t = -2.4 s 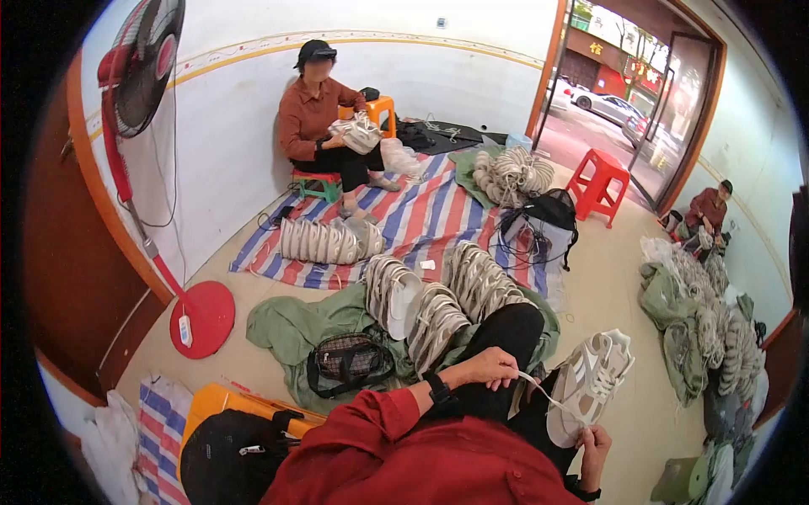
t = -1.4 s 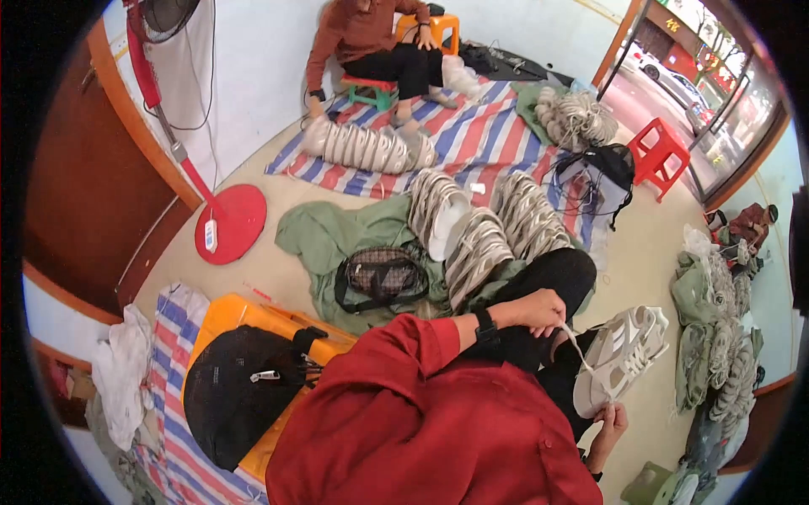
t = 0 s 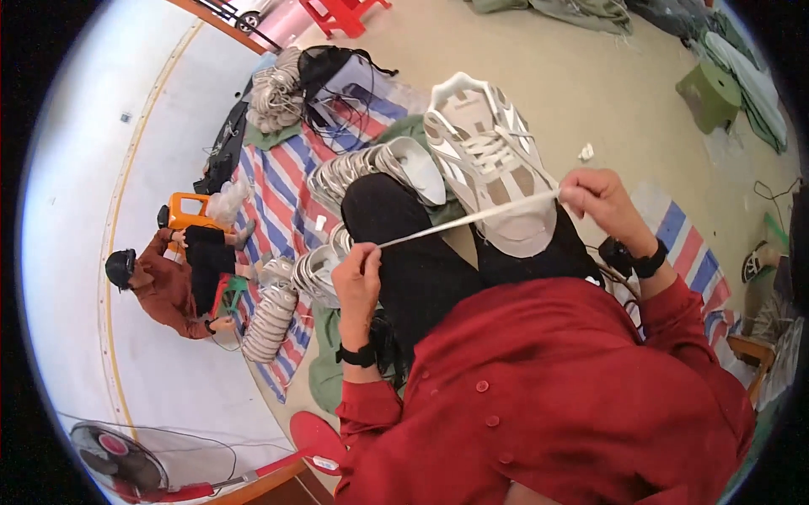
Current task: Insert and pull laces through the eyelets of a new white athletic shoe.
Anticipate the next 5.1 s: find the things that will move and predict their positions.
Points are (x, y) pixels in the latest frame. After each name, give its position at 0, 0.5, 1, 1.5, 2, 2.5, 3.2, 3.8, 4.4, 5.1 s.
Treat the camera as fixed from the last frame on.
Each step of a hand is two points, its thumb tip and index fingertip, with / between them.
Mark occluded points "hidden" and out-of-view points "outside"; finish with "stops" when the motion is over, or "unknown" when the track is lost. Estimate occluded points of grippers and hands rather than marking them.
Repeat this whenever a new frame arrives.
flat white shoelace: (496, 206) (505, 176) (496, 153) (492, 152) (493, 153) stops
left hand: (376, 250)/(375, 249) (476, 205)/(478, 198) (506, 212)/(511, 205) (503, 209)/(515, 198) (507, 213)/(518, 202) (501, 206)/(513, 191) (471, 156)/(459, 126) unknown
right hand: (564, 193)/(566, 205) (591, 151)/(580, 140) (527, 209)/(523, 208) (525, 199)/(522, 201) (526, 206)/(524, 207) (527, 198)/(524, 207) (498, 128)/(495, 124) (504, 126)/(506, 124) (498, 128)/(502, 127) (491, 133)/(491, 129)

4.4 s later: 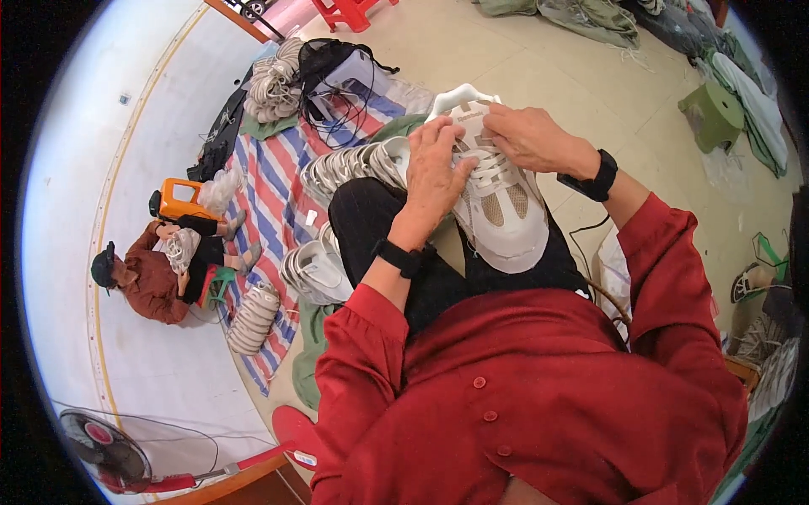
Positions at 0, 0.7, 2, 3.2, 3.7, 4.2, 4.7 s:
flat white shoelace: (487, 168) (489, 166) (491, 165) (476, 158) (484, 158) (480, 157) (477, 155)
left hand: (473, 162)/(462, 131) (473, 160)/(464, 130) (474, 138)/(478, 128) (355, 234)/(350, 223) (451, 175)/(444, 171) (362, 213)/(358, 214) (279, 262)/(278, 258)
right hand: (497, 136)/(501, 135) (490, 141)/(490, 137) (496, 136)/(486, 126) (525, 136)/(516, 140) (520, 140)/(509, 144) (498, 108)/(495, 118) (516, 132)/(512, 129)

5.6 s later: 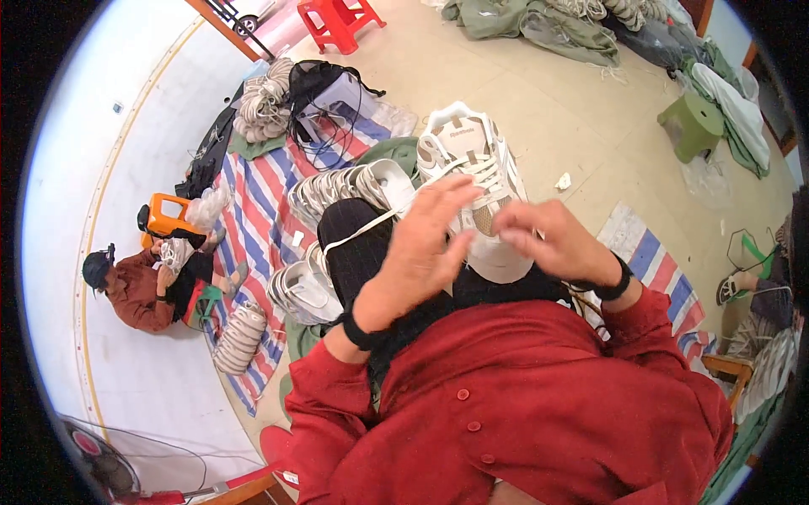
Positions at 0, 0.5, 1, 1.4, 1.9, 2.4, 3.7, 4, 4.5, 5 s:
white and beige sneaker upper: (480, 184) (480, 184) (480, 184) (480, 184) (480, 184) (475, 190) (466, 202) stops
flat white shoelace: (475, 174) (461, 174) (458, 182) (462, 178) (465, 177) (468, 177) (462, 191) stops
left hand: (466, 234)/(477, 191) (405, 323)/(408, 310) (394, 341)/(396, 322) (490, 294)/(502, 259) (496, 285)/(497, 287) (439, 171)/(440, 177) (440, 175)/(440, 172) (445, 170)/(442, 169) (443, 170)/(436, 171) (444, 171)/(435, 172)
right hand: (508, 237)/(502, 227) (576, 230)/(571, 227) (530, 267)/(524, 263) (504, 297)/(499, 286) (510, 284)/(506, 274) (493, 134)/(490, 115) (462, 157)/(450, 136) (464, 155)/(454, 134) (472, 164)/(471, 154) (469, 163)/(475, 159)

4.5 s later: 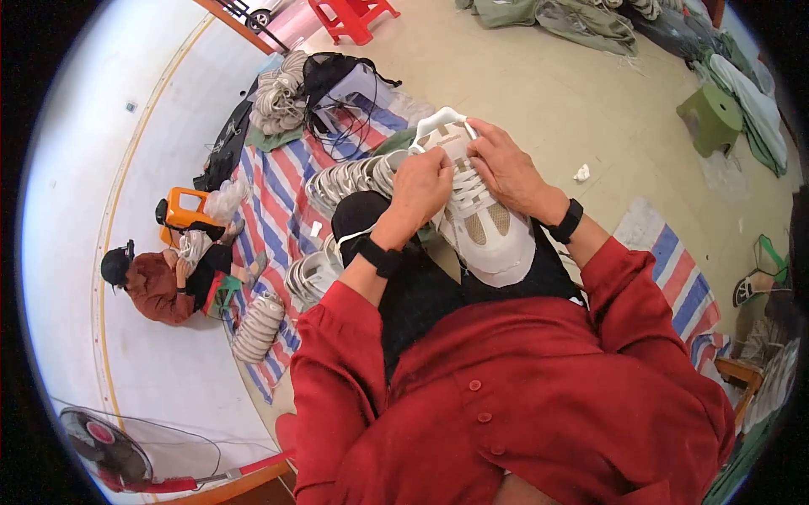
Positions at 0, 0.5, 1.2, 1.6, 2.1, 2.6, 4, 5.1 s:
left hand: (447, 168)/(441, 169) (449, 169)/(441, 170) (453, 171)/(455, 160) (418, 193)/(416, 180) (423, 186)/(421, 176) (431, 165)/(427, 158) (410, 208)/(410, 210) (347, 268)/(341, 254)
right hand: (476, 162)/(475, 151) (474, 161)/(480, 156) (712, 156)/(706, 158) (708, 171)/(704, 172) (503, 161)/(503, 152) (494, 156)/(500, 154) (567, 145)/(567, 143) (627, 173)/(631, 178)

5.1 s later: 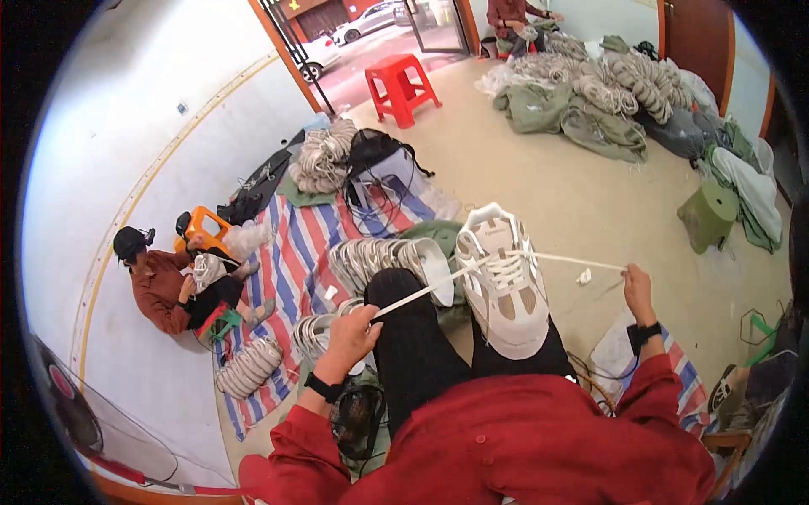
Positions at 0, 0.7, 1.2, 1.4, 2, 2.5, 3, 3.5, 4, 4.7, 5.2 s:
left hand: (379, 325)/(377, 311) (314, 358)/(311, 363) (318, 371)/(317, 374) (317, 377)/(317, 380) (316, 373)/(315, 373) (318, 372)/(316, 372) (335, 338)/(336, 336) (459, 259)/(463, 255) (467, 259)/(473, 251) (468, 264)/(467, 270) (468, 263)/(465, 262)
right hand: (626, 270)/(629, 275) (658, 315)/(658, 317) (665, 329)/(664, 330) (665, 331)/(665, 332) (595, 265)/(591, 259) (525, 240)/(522, 236) (526, 238)/(523, 235) (521, 239)/(523, 242) (519, 241)/(522, 245) (519, 247)/(521, 249) (522, 243)/(520, 241)

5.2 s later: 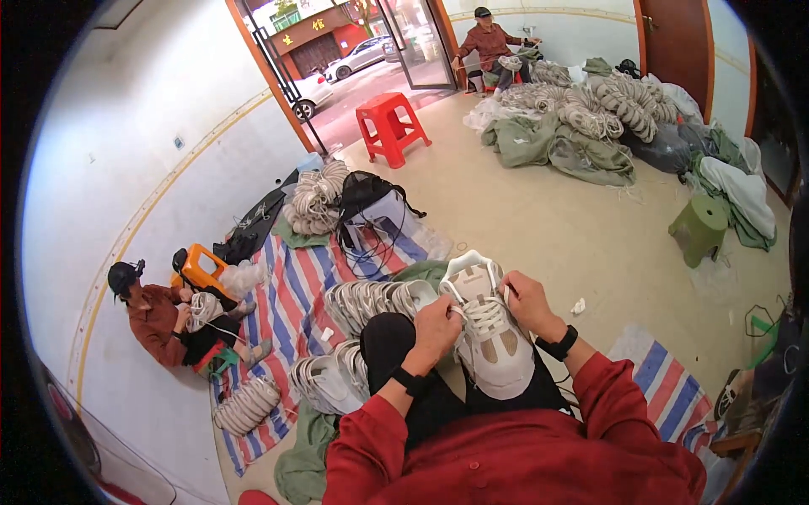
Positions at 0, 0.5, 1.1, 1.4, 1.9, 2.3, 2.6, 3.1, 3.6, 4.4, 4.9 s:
flat white shoelace: (484, 314) (484, 314) (485, 317) (484, 317) (486, 318) (488, 316) (486, 317) (480, 315) (474, 331) (475, 327) (492, 311)
left hand: (454, 309)/(452, 308) (456, 307)/(453, 308) (456, 302)/(461, 289) (460, 305)/(462, 299) (464, 306)/(464, 302) (467, 298)/(466, 297) (465, 305)/(464, 306) (514, 364)/(518, 353) (511, 350)/(513, 341) (544, 475)/(547, 475) (473, 309)/(469, 301)
right hand: (506, 287)/(504, 285) (508, 289)/(505, 286) (495, 290)/(494, 286) (491, 294)/(492, 292) (495, 291)/(495, 287) (487, 278)/(494, 279) (489, 279)/(494, 280) (487, 280)/(492, 281) (393, 464)/(381, 450) (531, 318)/(524, 304) (524, 303)/(524, 301)

